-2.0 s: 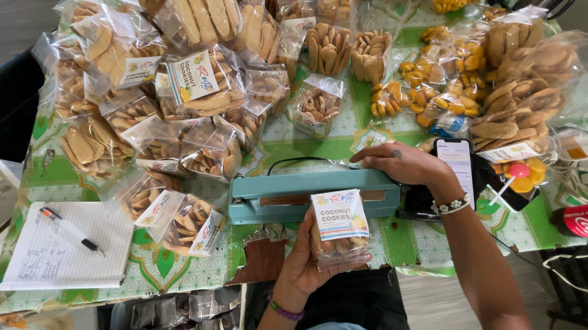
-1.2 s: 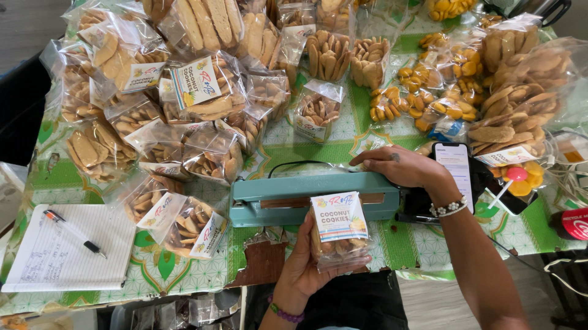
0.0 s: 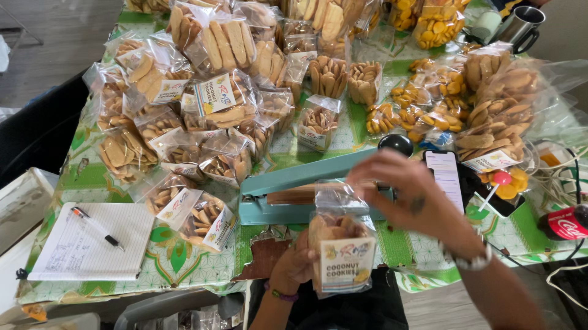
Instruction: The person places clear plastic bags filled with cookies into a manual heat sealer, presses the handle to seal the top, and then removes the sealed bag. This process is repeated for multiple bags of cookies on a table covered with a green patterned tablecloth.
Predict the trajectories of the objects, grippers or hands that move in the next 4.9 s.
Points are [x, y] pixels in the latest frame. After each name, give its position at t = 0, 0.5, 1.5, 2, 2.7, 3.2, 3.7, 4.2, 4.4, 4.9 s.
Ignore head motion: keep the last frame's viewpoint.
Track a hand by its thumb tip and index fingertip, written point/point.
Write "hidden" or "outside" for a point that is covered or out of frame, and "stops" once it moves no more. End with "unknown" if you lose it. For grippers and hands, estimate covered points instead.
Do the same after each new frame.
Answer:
clear bag of coconut cookies: [342, 249] [327, 245] [302, 217] [304, 151] stops
clear bag of coconut cookies: [365, 82] [365, 82] [365, 82] [368, 80] [363, 216] [336, 253] [338, 259] [335, 263] [337, 261] [343, 263]
left hand: [314, 255]/[341, 226] [329, 244]/[327, 227] [274, 212]/[271, 207] [308, 130]/[283, 107] [367, 280]/[319, 169] [310, 243]/[320, 226] [312, 246]/[319, 238] [310, 241]/[312, 240] [311, 237]/[313, 237] [325, 242]/[327, 242]
right hand: [357, 193]/[347, 183] [336, 245]/[331, 237] [375, 188]/[372, 178] [381, 46]/[376, 51] [398, 273]/[383, 171] [374, 237]/[343, 216] [369, 241]/[344, 224] [369, 245]/[346, 227] [360, 235]/[350, 218] [375, 239]/[371, 216]

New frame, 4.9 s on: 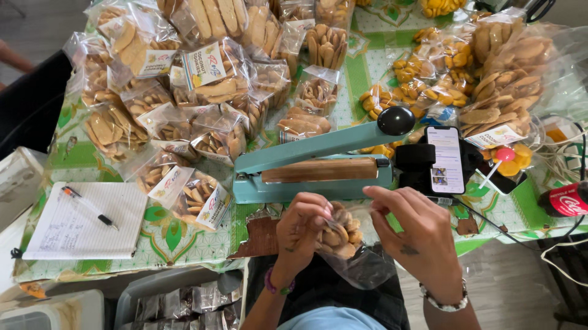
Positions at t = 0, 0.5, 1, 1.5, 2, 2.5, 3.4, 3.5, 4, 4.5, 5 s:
clear bag of coconut cookies: [340, 236] [344, 231] [338, 232] [340, 245] [326, 208] [327, 203] [324, 207] [324, 207] [324, 207] [321, 211] [320, 211]
left hand: [323, 215]/[325, 215] [327, 214]/[330, 212] [320, 210]/[322, 210] [325, 234]/[322, 230] [305, 185]/[305, 182] [333, 228]/[319, 192] [315, 209]/[309, 193] [317, 210]/[308, 194] [314, 210]/[313, 195] [314, 216]/[309, 205] [312, 217]/[310, 204]
right hand: [374, 212]/[371, 189] [372, 215]/[353, 202] [351, 213]/[350, 207] [364, 231]/[365, 229] [352, 183]/[348, 178] [337, 218]/[340, 188] [341, 202]/[337, 191] [340, 203]/[337, 192] [345, 202]/[340, 195] [337, 207]/[333, 198] [342, 207]/[334, 202]

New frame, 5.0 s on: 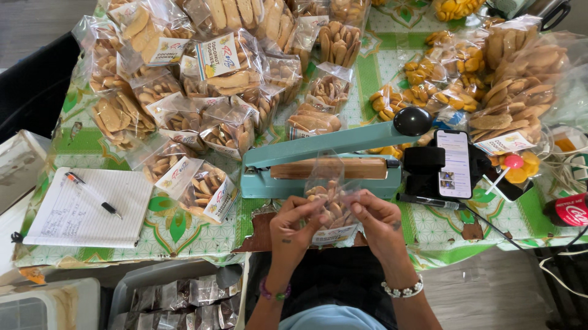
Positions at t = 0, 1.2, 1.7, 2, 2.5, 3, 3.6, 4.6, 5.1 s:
clear bag of coconut cookies: [332, 209] [330, 219] [331, 220] [331, 219] [333, 219] [334, 218] [339, 236] [333, 213] [333, 212]
left hand: [323, 216]/[321, 201] [313, 217]/[316, 204] [321, 213]/[323, 204] [316, 209]/[318, 202] [318, 212]/[316, 203] [316, 208]/[301, 185] [319, 227]/[306, 204] [335, 209]/[334, 200] [338, 207]/[337, 198]
right hand: [353, 206]/[344, 201] [351, 212]/[351, 206] [345, 217]/[345, 208] [348, 213]/[351, 208] [351, 210]/[354, 209] [353, 207]/[362, 203] [364, 227]/[381, 211] [349, 211]/[340, 210] [350, 212]/[360, 184]

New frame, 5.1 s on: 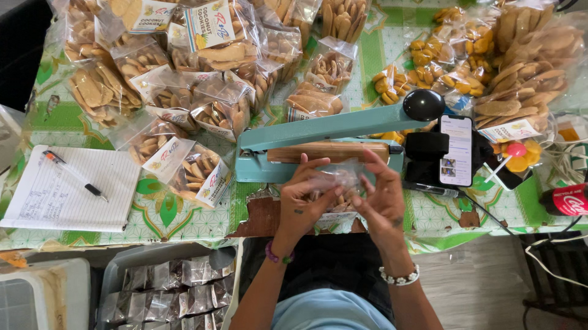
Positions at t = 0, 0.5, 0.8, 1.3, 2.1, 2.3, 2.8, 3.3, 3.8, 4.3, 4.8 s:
clear bag of coconut cookies: [334, 196] [335, 196] [331, 195] [339, 192] [339, 196] [338, 193] [337, 198] [386, 220] [348, 189] stops
teal heat sealer with black-knobbed handle: [322, 148] [322, 148] [322, 148] [322, 148] [322, 148] [322, 148] [322, 148] [322, 148] [322, 148] [322, 148] [328, 122]
left hand: [340, 191]/[340, 182] [326, 185]/[309, 148] [316, 188]/[300, 166] [337, 196]/[335, 184] [327, 187]/[302, 173] [328, 187]/[307, 171] [329, 192]/[306, 168] [355, 210]/[387, 208] [314, 173]/[348, 171] [314, 177]/[342, 177] [313, 176]/[344, 176]
right hand: [353, 197]/[364, 168] [350, 191]/[354, 161] [342, 188]/[345, 176] [344, 186]/[348, 173] [358, 190]/[367, 157] [354, 190]/[351, 173] [341, 193]/[345, 182] [388, 183]/[389, 180] [351, 144]/[361, 129] [354, 146]/[351, 118] [417, 85]/[372, 84]

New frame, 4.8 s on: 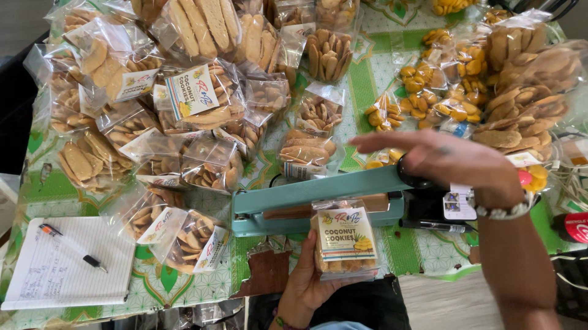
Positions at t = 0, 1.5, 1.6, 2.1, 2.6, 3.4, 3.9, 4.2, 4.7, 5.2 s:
right hand: [407, 158]/[362, 143] [347, 182]/[343, 178] [347, 183]/[340, 179] [339, 185]/[337, 182] [336, 175]/[337, 172] [365, 193]/[373, 175] stops

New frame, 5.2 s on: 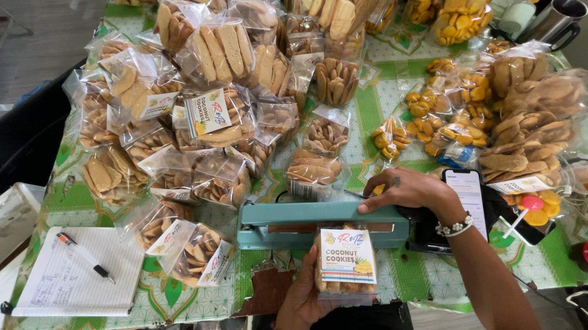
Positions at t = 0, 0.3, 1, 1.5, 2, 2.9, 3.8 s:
clear bag of coconut cookies: [346, 261] [346, 262] [345, 259] [344, 314] [329, 282] [329, 281] [168, 168]
open clear bag of cookies: [336, 82] [336, 82] [336, 82] [336, 82] [336, 82] [336, 82] [319, 49]
teal heat sealer with black-knobbed handle: [322, 224] [323, 222] [325, 221] [322, 246] stops
left hand: [313, 245]/[345, 242] [313, 245]/[344, 242] [316, 250]/[343, 244] outside/[351, 279] [320, 301]/[323, 288] [333, 322]/[346, 271] [374, 122]/[261, 30]
right hand: [363, 213]/[371, 200] [363, 213]/[370, 198] [360, 182]/[367, 179] [354, 311]/[359, 299] [338, 293]/[333, 288] [347, 235]/[377, 230] outside

